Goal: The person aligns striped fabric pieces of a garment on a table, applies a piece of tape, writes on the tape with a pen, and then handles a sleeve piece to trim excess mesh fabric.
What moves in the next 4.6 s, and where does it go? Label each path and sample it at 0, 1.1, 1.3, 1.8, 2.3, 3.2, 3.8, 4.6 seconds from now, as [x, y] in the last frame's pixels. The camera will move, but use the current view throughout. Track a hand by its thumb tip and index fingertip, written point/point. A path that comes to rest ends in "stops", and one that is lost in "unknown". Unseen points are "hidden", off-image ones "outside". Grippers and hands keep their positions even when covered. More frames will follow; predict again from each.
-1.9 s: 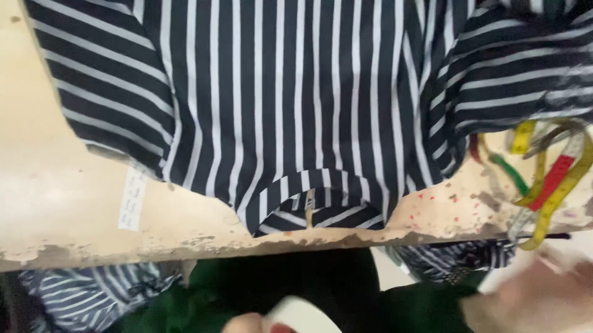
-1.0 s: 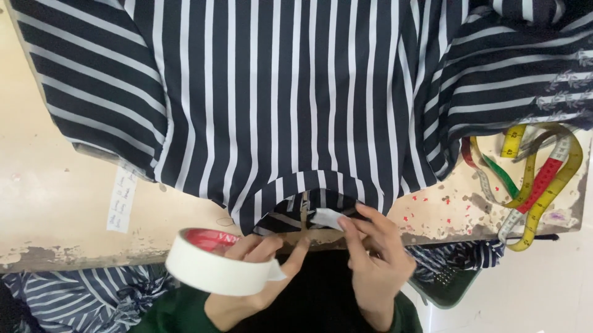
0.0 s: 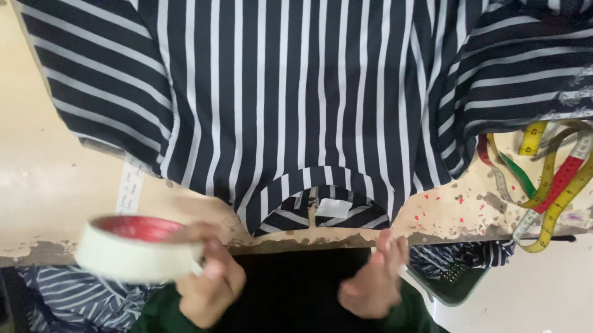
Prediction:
roll of white masking tape: [141, 248] [73, 179] stops
navy and white striped garment: [301, 100] [289, 97] [288, 96] [291, 98] [293, 96] [293, 95] [270, 79] [266, 68]
left hand: [178, 247]/[204, 256] [247, 215]/[252, 198] [260, 219]/[255, 198] [254, 211]/[254, 201] [377, 218]/[387, 203] [358, 215]/[361, 194] [145, 185]/[150, 169] [129, 213]/[133, 194]
right hand: [357, 259]/[358, 236] [294, 229]/[297, 224] [339, 201]/[344, 194] [347, 206]/[361, 200] [413, 196]/[416, 185] [439, 178]/[430, 174] [210, 233]/[215, 207] [234, 278]/[236, 238]

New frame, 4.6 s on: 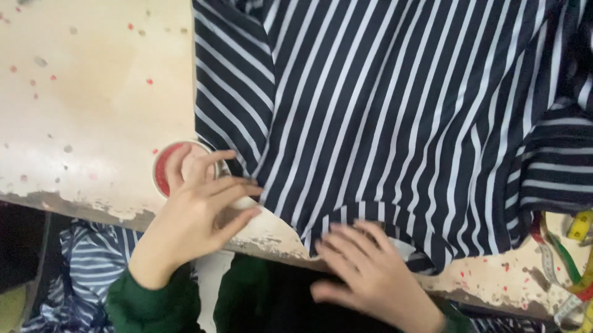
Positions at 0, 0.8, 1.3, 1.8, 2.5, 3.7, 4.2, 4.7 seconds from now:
roll of white masking tape: [184, 168] [184, 168] [184, 168] [182, 168] [329, 153] [311, 107] stops
navy and white striped garment: [394, 125] [417, 32] [418, 42] [420, 71] stops
strip of white tape: hidden hidden hidden hidden [352, 212] [520, 193] [467, 190] [474, 191]
left hand: [256, 210]/[260, 195] [256, 51]/[245, 42] [249, 56]/[247, 44] [220, 201]/[198, 181] [357, 202]/[358, 178] [391, 156]/[405, 118] [451, 249]/[486, 174] [463, 267]/[514, 208]
right hand: [316, 287]/[323, 253] [284, 19]/[273, 11] [285, 19]/[274, 14] [302, 32]/outside [407, 235]/[399, 228] [583, 198]/[584, 199] [525, 189]/[531, 193] [562, 206]/[567, 194]

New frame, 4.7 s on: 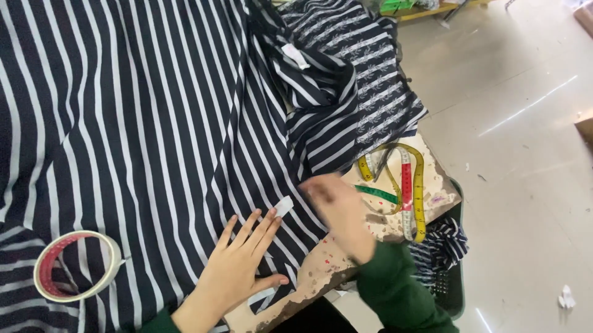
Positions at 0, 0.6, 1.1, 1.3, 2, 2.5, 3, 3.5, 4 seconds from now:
red pen: hidden [373, 159] [390, 182] [337, 217] [305, 174] [293, 174] [305, 190] stops
red pen cap: hidden hidden [355, 207] [305, 248] [281, 244] [264, 241] stops
left hand: [290, 281]/[279, 219] [290, 284]/[281, 224] [290, 287]/[277, 221] [292, 281]/[284, 226] [264, 252]/[273, 223] [277, 257]/[272, 220] [278, 255]/[269, 217] stops
right hand: [316, 188]/[316, 177] [375, 166]/[375, 156] [410, 172]/[406, 165] [358, 198]/[353, 194] [280, 154]/[278, 149] [260, 161]/[260, 168] [259, 194]/[276, 206] [265, 196]/[276, 208] [266, 195]/[278, 207]

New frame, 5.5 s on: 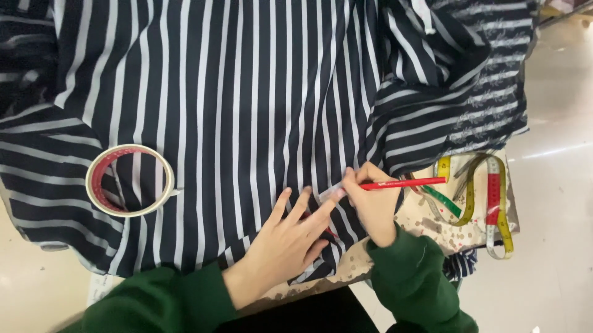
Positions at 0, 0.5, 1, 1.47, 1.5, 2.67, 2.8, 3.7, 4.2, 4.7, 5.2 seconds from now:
red pen: [398, 184] [391, 181] [391, 180] [391, 178] [391, 177] [394, 176] [395, 175] [404, 178] [386, 184] stops
right hand: [345, 170]/[356, 193] [342, 172]/[351, 193] [343, 171]/[352, 192] [345, 169]/[355, 192] [345, 169]/[355, 192] [351, 168]/[358, 190] [351, 167]/[358, 189] [359, 164]/[364, 185] [334, 177]/[348, 196] [337, 175]/[349, 194] [338, 176]/[351, 195]

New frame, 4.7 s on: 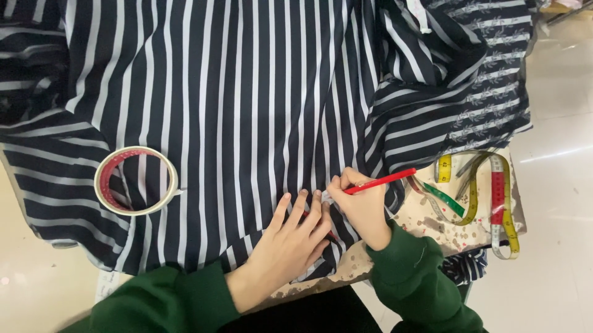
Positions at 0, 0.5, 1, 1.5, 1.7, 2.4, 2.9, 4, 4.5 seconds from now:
roll of white masking tape: [136, 180] [136, 180] [136, 180] [136, 180] [136, 180] [136, 180] [136, 180] [472, 190] [457, 188]
red pen: [377, 182] [378, 185] [407, 171] [366, 156] [356, 157] [350, 158] [366, 199] [488, 213] [464, 232]
red pen cap: [331, 237] [331, 237] [331, 237] [295, 165] [291, 168] [296, 172] hidden hidden hidden
left hand: [328, 242]/[328, 206] [328, 241]/[327, 207] [316, 234]/[323, 212] [289, 174]/[290, 168] [289, 174]/[290, 168] [290, 176]/[293, 170] [233, 210]/[216, 162] [396, 233]/[423, 216] outside
right hand: [335, 177]/[348, 196] [337, 178]/[349, 197] [371, 152]/[369, 168] [344, 127]/[343, 153] [334, 123]/[334, 154] [351, 123]/[327, 153] [326, 155]/[309, 147] [469, 202]/[468, 182] [287, 297]/[267, 235]

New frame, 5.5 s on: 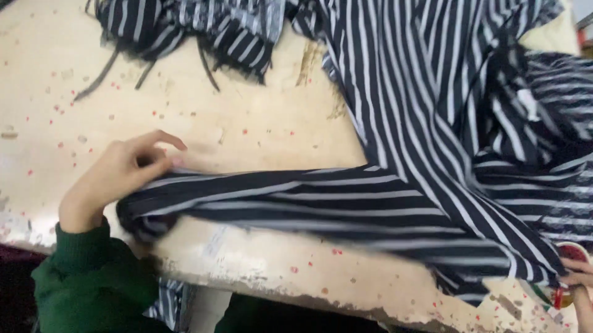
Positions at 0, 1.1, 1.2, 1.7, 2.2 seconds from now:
navy and white striped garment: [431, 143] [401, 167] [381, 167] [360, 158] [340, 160]
left hand: [177, 160]/[185, 154] [90, 184]/[114, 191] [127, 195]/[120, 183] [94, 172]/[87, 162] [144, 236]/[144, 221]
right hand: [575, 285]/[564, 285] [424, 224]/[415, 208] [376, 185]/[361, 169] [374, 160]/[377, 156] [407, 233]/[403, 226]

